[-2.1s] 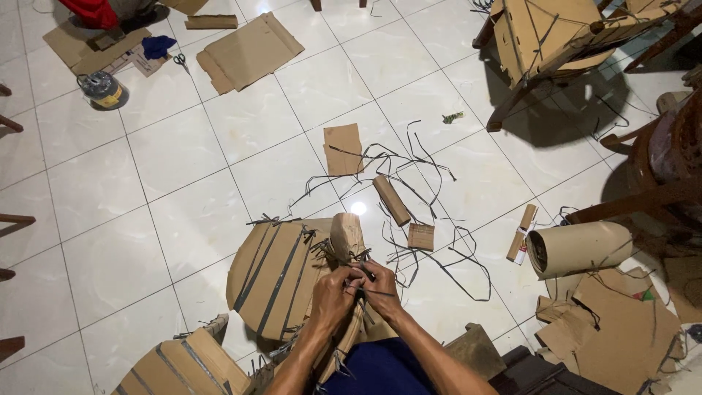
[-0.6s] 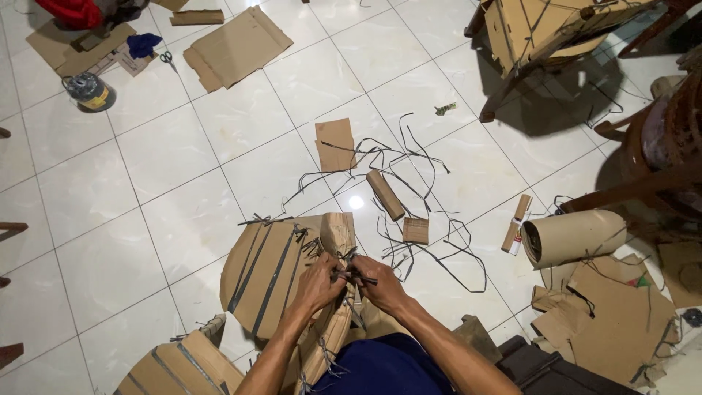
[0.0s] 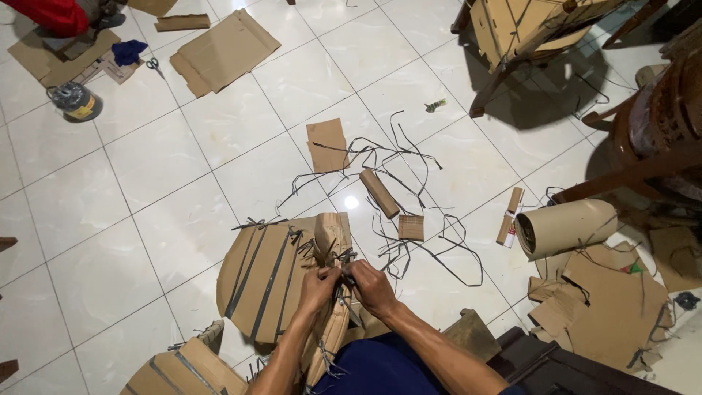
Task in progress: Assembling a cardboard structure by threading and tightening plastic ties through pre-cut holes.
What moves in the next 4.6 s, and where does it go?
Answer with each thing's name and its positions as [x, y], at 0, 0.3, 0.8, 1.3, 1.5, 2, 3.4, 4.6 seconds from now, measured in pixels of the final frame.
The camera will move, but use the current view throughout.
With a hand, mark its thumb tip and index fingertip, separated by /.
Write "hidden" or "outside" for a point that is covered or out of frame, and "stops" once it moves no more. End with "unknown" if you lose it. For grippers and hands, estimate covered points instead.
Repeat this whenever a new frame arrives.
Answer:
left hand: [341, 273]/[338, 279] [337, 268]/[337, 269] [320, 251]/[324, 252] [314, 250]/[312, 254] [317, 253]/[312, 260] [337, 281]/[342, 276] [334, 267]/[338, 267] [330, 276]/[336, 275]
right hand: [350, 275]/[347, 276] [347, 274]/[344, 275] [356, 259]/[354, 268] [372, 265]/[369, 273] [373, 268]/[371, 274] [375, 262]/[370, 272] [355, 264]/[349, 260] [352, 275]/[347, 269]

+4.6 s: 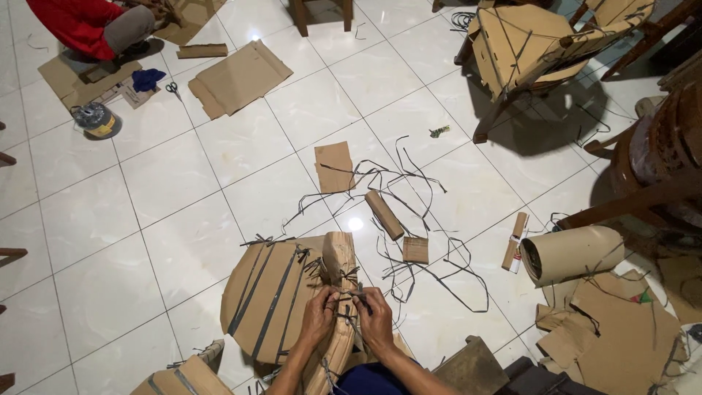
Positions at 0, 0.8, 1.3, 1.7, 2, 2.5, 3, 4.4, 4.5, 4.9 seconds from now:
left hand: [331, 299]/[338, 297] [325, 305]/[331, 306] [343, 282]/[343, 276] [339, 294]/[339, 293] [343, 295]/[345, 290] [346, 293]/[344, 291] [345, 293]/[344, 292] [348, 296]/[346, 297] stops
right hand: [353, 298]/[349, 292] [343, 291]/[343, 292] [347, 293]/[343, 295] [344, 289]/[349, 298] [346, 288]/[348, 289] [347, 284]/[350, 279] [356, 293]/[354, 291] [352, 291]/[356, 292] [351, 290]/[354, 290] [351, 284]/[356, 285]

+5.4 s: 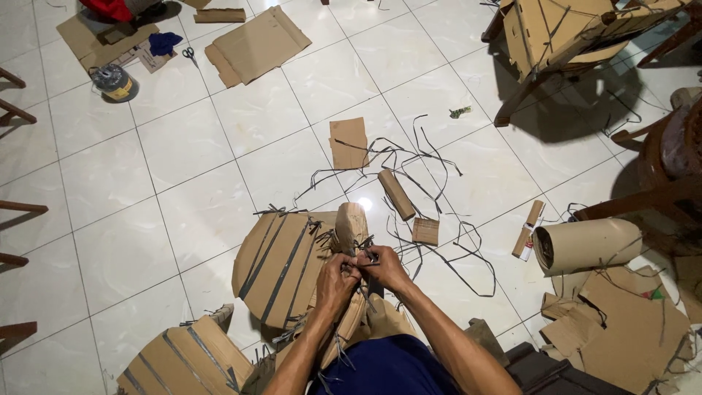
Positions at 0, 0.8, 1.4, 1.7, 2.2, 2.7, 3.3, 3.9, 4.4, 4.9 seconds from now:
short black plastic tie: [360, 262] [362, 267] [222, 289] [207, 296] [256, 303] [333, 311] [428, 285] [480, 261] [468, 230] [451, 222]
left hand: [354, 271]/[352, 269] [356, 283]/[350, 275] [240, 263]/[250, 280] [220, 263]/[235, 281] [266, 278]/[282, 292] [282, 280]/[293, 299] [282, 291]/[291, 305] [433, 282]/[434, 294] [410, 279]/[407, 289] [360, 221]/[355, 223]
right hand: [355, 264]/[358, 263] [375, 255]/[376, 255] [413, 282]/[404, 289] [415, 265]/[407, 273] [395, 283]/[389, 284] [335, 316]/[333, 325] [457, 285]/[444, 288] [476, 261]/[469, 262] [459, 242]/[457, 246] [450, 225]/[449, 226]

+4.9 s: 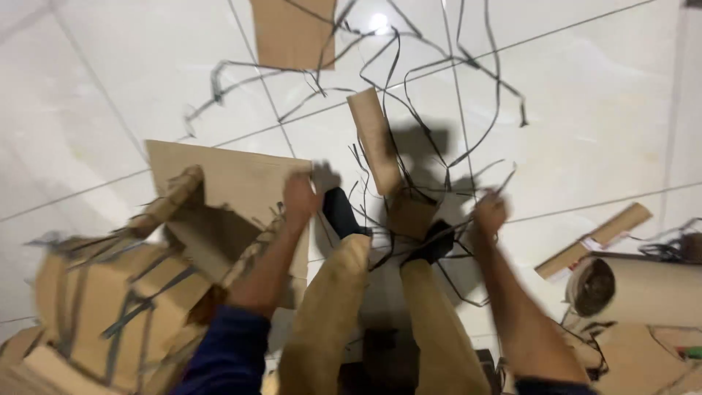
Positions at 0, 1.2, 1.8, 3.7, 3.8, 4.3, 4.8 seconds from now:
bunch of long black plastic ties: [439, 93] [517, 154] [466, 149] [504, 209] [506, 207] [451, 184] [451, 184]
black plastic tie strand: hidden hidden hidden hidden [363, 71] [401, 245] [405, 333]
left hand: [319, 182]/[311, 181] [337, 105]/[327, 103] [393, 143]/[392, 144] unknown
right hand: [493, 196]/[489, 197] [514, 176]/[520, 177] [452, 178]/[449, 170] [492, 241]/[472, 254] [489, 239]/[469, 248] [427, 253]/[453, 253] [421, 361]/[422, 356]

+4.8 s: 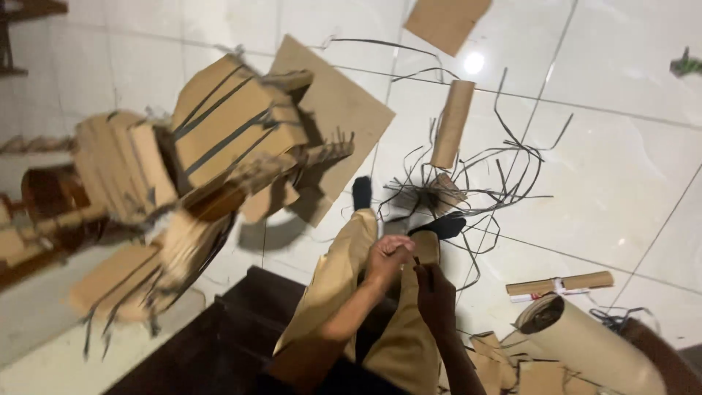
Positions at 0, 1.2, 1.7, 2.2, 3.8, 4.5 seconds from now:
black plastic tie strand: [412, 255] [222, 335] [100, 270] [81, 206] [95, 149] [16, 163]
left hand: [407, 250]/[406, 243] [229, 294]/[240, 288] [169, 269]/[177, 266] [14, 255]/[21, 254] [54, 206]/[69, 196] [7, 159]/[14, 157]
right hand: [417, 274]/[418, 273] [164, 377]/[186, 365] [105, 277]/[105, 279] [81, 213]/[94, 217] [69, 151]/[85, 162] [11, 166]/[17, 163]

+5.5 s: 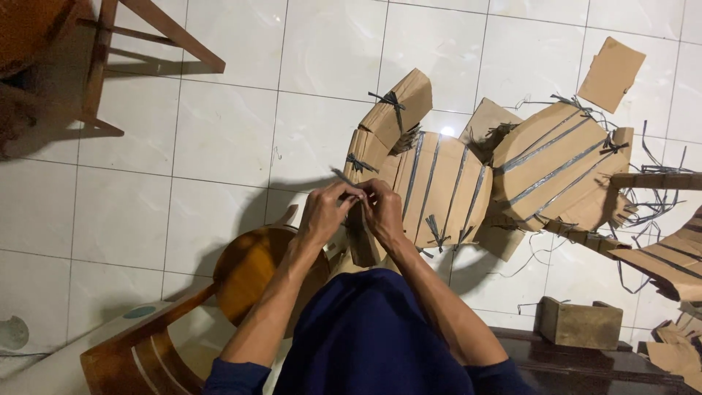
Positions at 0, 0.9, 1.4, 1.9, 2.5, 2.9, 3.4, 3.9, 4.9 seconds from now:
left hand: [353, 199]/[357, 193] [351, 187]/[349, 197] [354, 180]/[359, 185] [321, 189]/[326, 194] [326, 188]/[333, 193] [325, 189]/[331, 193] [328, 187]/[337, 194] [364, 183]/[360, 187] [354, 195]/[356, 190]
right hand: [361, 190]/[360, 188] [363, 196]/[368, 197] [370, 187]/[367, 189] [389, 197]/[380, 202] [374, 205]/[373, 203] [372, 199]/[370, 198] [373, 192]/[363, 192] [360, 195]/[358, 192] [362, 186]/[368, 188]

